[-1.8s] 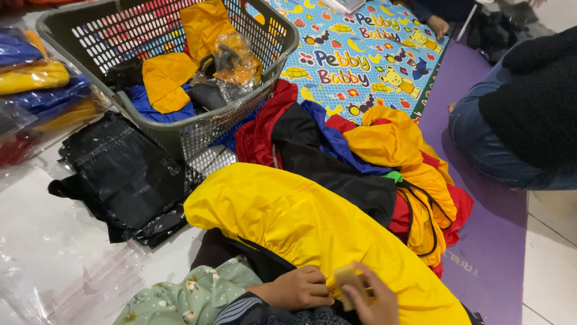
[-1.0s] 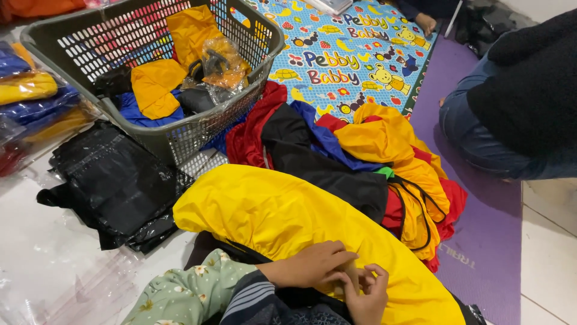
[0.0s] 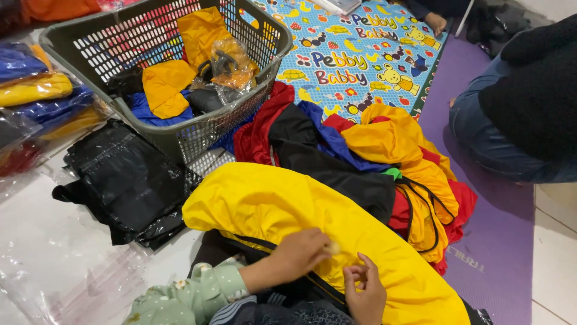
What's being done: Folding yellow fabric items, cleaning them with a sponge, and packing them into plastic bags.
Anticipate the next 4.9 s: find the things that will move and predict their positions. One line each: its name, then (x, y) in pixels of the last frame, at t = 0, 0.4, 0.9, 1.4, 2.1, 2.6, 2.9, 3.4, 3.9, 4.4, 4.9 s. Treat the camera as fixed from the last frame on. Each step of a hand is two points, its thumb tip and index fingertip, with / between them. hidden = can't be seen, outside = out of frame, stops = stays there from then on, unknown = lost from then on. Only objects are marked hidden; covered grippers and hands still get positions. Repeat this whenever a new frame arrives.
yellow fabric cover with black trim: (325, 230) (323, 229) (322, 227) (326, 230) (325, 230) (322, 229) (327, 241) (318, 228) (319, 228) (330, 235) (327, 243)
tan sponge: (332, 248) (266, 189) (339, 265) (234, 162) (243, 164) (297, 224) (256, 184) (322, 256) (342, 278) (220, 158) (309, 233)
left hand: (326, 256)/(325, 245) (262, 187)/(259, 185) (334, 266)/(324, 259) (234, 170)/(227, 166) (251, 171)/(238, 172) (299, 221)/(288, 220) (261, 181)/(248, 181) (325, 263)/(312, 256) (342, 278)/(329, 270) (222, 161)/(213, 160) (313, 242)/(305, 239)
right hand: (345, 273)/(359, 256) (344, 272)/(356, 257) (328, 286)/(350, 251) (329, 284)/(353, 250) (328, 282)/(352, 252) (327, 282)/(351, 251) (328, 282)/(352, 253) (334, 292)/(330, 274) (331, 292)/(337, 292) (328, 301)/(325, 284) (352, 310)/(349, 291)

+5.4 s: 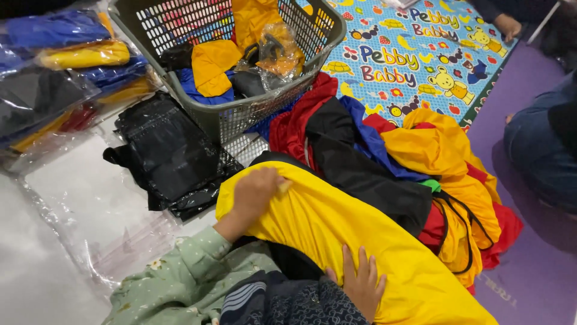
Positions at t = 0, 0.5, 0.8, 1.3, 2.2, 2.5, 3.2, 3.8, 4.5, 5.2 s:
yellow fabric cover with black trim: (352, 235) (341, 222) (335, 216) (361, 259) (363, 236) (358, 237) (351, 229) (348, 234) (358, 231) (377, 243)
tan sponge: (283, 187) (251, 168) (230, 157) (246, 175) (273, 207) (325, 153) (331, 247) (265, 236) (267, 235) (300, 288)
left hand: (289, 181)/(271, 180) (285, 217)/(269, 216) (227, 156)/(222, 167) (319, 247)/(313, 232) (307, 254)/(320, 235) (308, 252)/(318, 234) (268, 215)/(261, 195) (219, 183)/(208, 181) (231, 172)/(242, 162) (341, 250)/(352, 236)
right hand: (325, 270)/(346, 247) (322, 266)/(344, 242) (326, 262)/(348, 242) (312, 257)/(316, 246) (287, 206)/(283, 191) (322, 166)/(328, 159) (329, 252)/(336, 250) (268, 238)/(275, 240) (270, 239)/(275, 239) (308, 301)/(309, 295)

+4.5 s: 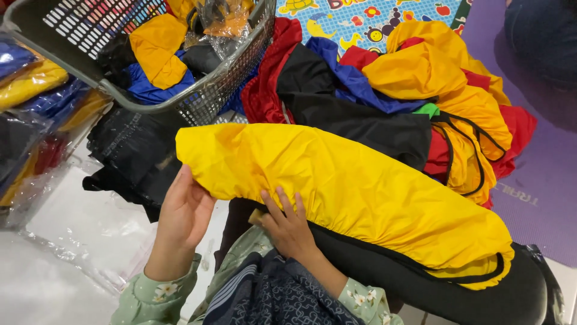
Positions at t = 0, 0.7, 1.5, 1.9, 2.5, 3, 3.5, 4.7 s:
yellow fabric cover with black trim: (347, 190) (368, 198) (374, 193) (363, 193) (368, 195) (351, 192) (349, 191) (342, 190)
tan sponge: (257, 218) (304, 258) (320, 199) (527, 305) (510, 290) (365, 231) (391, 214) (348, 242)
left hand: (189, 169)/(203, 152) (332, 214)/(340, 198) (341, 241)/(337, 212) (330, 235)/(332, 212) (402, 298)/(428, 259) (365, 290)/(378, 270) (387, 274)/(373, 235) (327, 262)/(312, 207)
right hand: (260, 220)/(266, 219) (315, 268)/(314, 262) (330, 190)/(331, 178) (541, 317)/(542, 307) (481, 274)/(510, 272) (366, 240)/(373, 210) (398, 212)/(397, 203) (333, 252)/(347, 223)

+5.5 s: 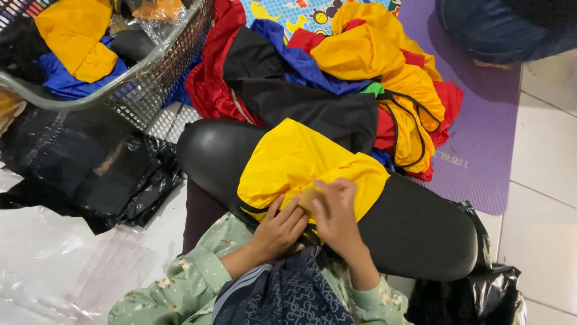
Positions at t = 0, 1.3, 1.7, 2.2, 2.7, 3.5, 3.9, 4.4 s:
yellow fabric cover with black trim: (308, 176) (308, 189) (293, 171) (319, 189) (313, 208) (324, 210) (316, 214) (339, 209)
tan sponge: (311, 199) (237, 225) (307, 228) hidden hidden (324, 207) (391, 223) (392, 203)
left hand: (306, 237)/(308, 212) (264, 221)/(255, 200) (276, 210)/(279, 198) (285, 257)/(308, 246) (296, 233)/(296, 199) (322, 212)/(319, 170) (316, 214)/(315, 187) (319, 237)/(344, 222)
right hand: (326, 202)/(321, 184) (279, 206)/(277, 187) (338, 193)/(360, 175) (321, 234)/(317, 217) (339, 237)/(339, 222) (311, 212)/(331, 213) (407, 225)/(409, 224) (368, 224)/(386, 224)

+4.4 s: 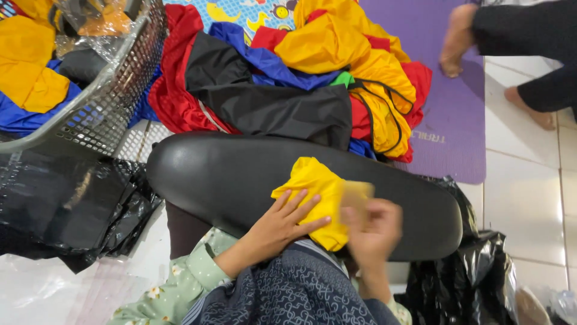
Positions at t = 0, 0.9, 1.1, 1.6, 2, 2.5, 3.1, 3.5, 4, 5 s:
yellow fabric cover with black trim: (316, 200) (316, 199) (316, 197) (310, 196) (321, 187) (289, 217) (281, 217) (283, 216) (283, 220) (337, 236)
tan sponge: (355, 199) (361, 167) (335, 191) (347, 227) stops
clear plastic bag: hidden hidden hidden hidden hidden hidden hidden outside outside (262, 170)
left hand: (300, 231)/(322, 213) (301, 236)/(322, 219) (308, 235)/(322, 218) (306, 223)/(303, 216) (303, 222)/(289, 176) (277, 202)/(267, 182) (125, 212)/(95, 209) (59, 311)/(42, 315) (9, 254)/outside (292, 236)/(305, 217)
right hand: (346, 210)/(363, 207) (354, 176)/(354, 169) (341, 203)/(343, 194) (329, 199)/(332, 171) (319, 220)/(317, 189) (286, 196)/(293, 167) (282, 195)/(287, 171) (283, 193)/(294, 173) (273, 208)/(289, 182) (341, 223)/(336, 183)

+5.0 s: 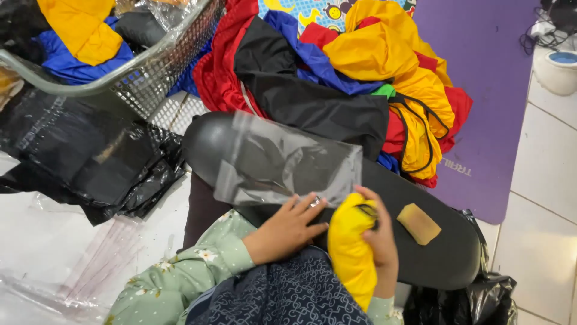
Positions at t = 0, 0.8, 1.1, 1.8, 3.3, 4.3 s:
yellow fabric cover with black trim: (353, 246) (345, 240) (353, 243) (368, 236) (311, 240) (308, 244)
clear plastic bag: (290, 164) (297, 170) (289, 163) (280, 119) (284, 128) (280, 170)
left hand: (307, 236)/(324, 220) (242, 176)/(257, 163) (245, 172)/(245, 170) (302, 170)/(306, 164) (296, 165)/(293, 166) (229, 161)/(228, 135)
right hand: (362, 234)/(361, 192) (348, 224)/(356, 186) (356, 230)/(365, 191) (384, 222)/(392, 200) (312, 217)/(326, 176) (304, 253)/(305, 217)

